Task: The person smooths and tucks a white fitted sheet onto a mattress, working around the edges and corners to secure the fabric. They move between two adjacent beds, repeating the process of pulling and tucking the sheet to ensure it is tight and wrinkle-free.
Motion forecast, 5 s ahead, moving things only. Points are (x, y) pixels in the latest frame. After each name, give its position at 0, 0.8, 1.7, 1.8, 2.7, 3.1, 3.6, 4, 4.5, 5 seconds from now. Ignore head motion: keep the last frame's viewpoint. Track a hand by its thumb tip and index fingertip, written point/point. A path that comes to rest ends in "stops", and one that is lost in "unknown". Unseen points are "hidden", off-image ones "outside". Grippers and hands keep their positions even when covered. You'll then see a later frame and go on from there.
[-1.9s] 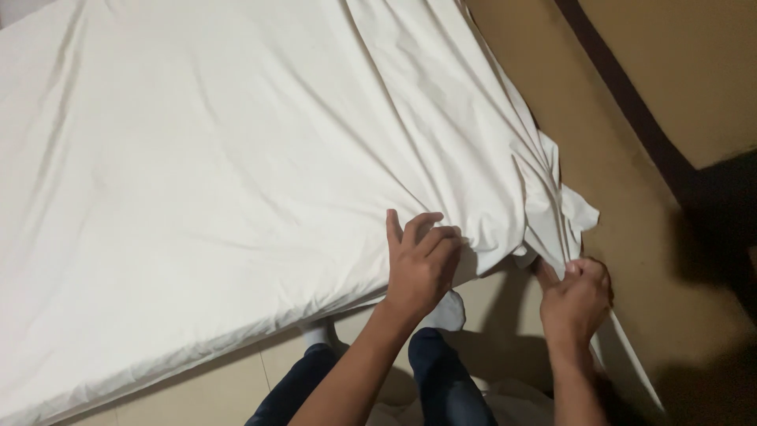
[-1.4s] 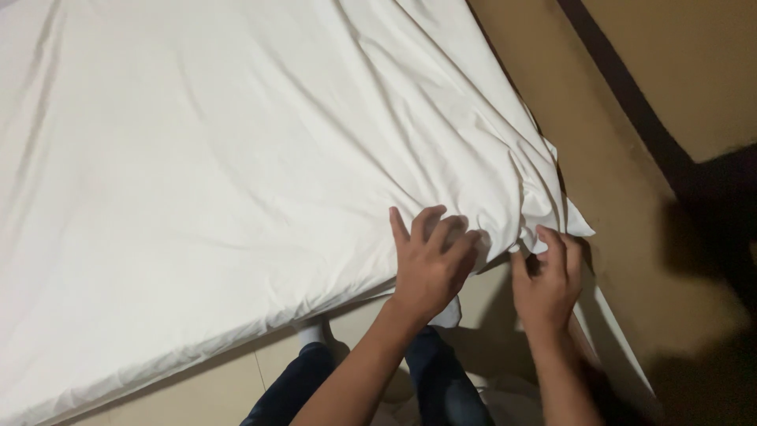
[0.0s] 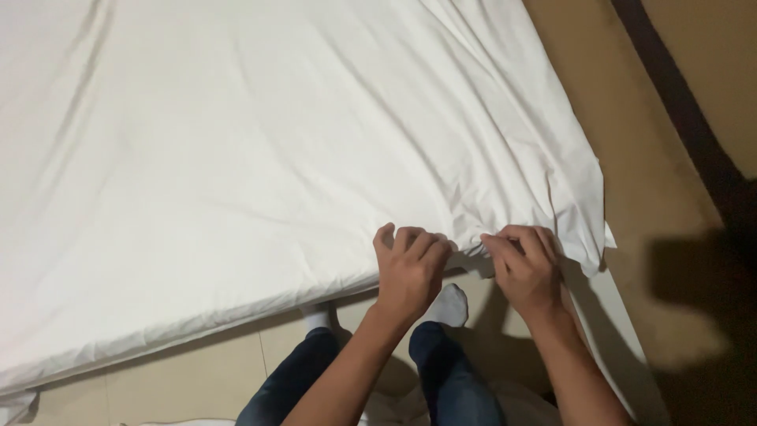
white bed sheet: (237, 148) (240, 150) (240, 150) (240, 150) (240, 150) (240, 150) (240, 150) (240, 150) (232, 151) (219, 150)
left hand: (445, 252)/(447, 245) (308, 244)/(296, 214) (297, 249)/(272, 213) (298, 250)/(273, 214) (299, 248)/(274, 213) (300, 248)/(275, 212) (301, 251)/(278, 216) (265, 261)/(250, 234) (237, 261)/(231, 262) (244, 268)/(235, 266)
right hand: (493, 245)/(486, 235) (400, 237)/(396, 209) (348, 232)/(338, 199) (349, 232)/(339, 199) (354, 229)/(343, 197) (357, 227)/(346, 195) (365, 227)/(356, 194) (366, 223)/(357, 190) (298, 233)/(297, 227) (312, 237)/(312, 231)

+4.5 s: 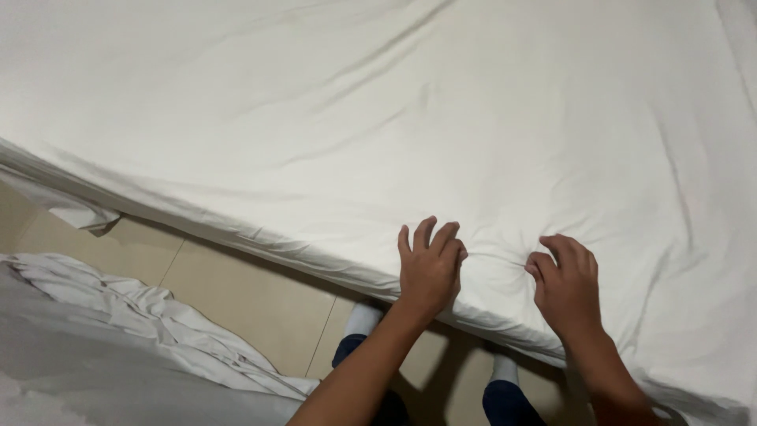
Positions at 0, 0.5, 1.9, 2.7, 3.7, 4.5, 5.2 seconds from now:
white bed sheet: (426, 136) (419, 128) (428, 132) (430, 132) (444, 129) (454, 116) (376, 112)
left hand: (463, 254)/(459, 252) (469, 264)/(464, 258) (575, 347)/(576, 339) (655, 377)/(670, 361) (703, 390)/(718, 383) outside outside/(754, 402)
right hand: (528, 266)/(533, 260) (543, 279)/(550, 275) (656, 384)/(667, 370) (741, 423)/(751, 400) outside outside outside

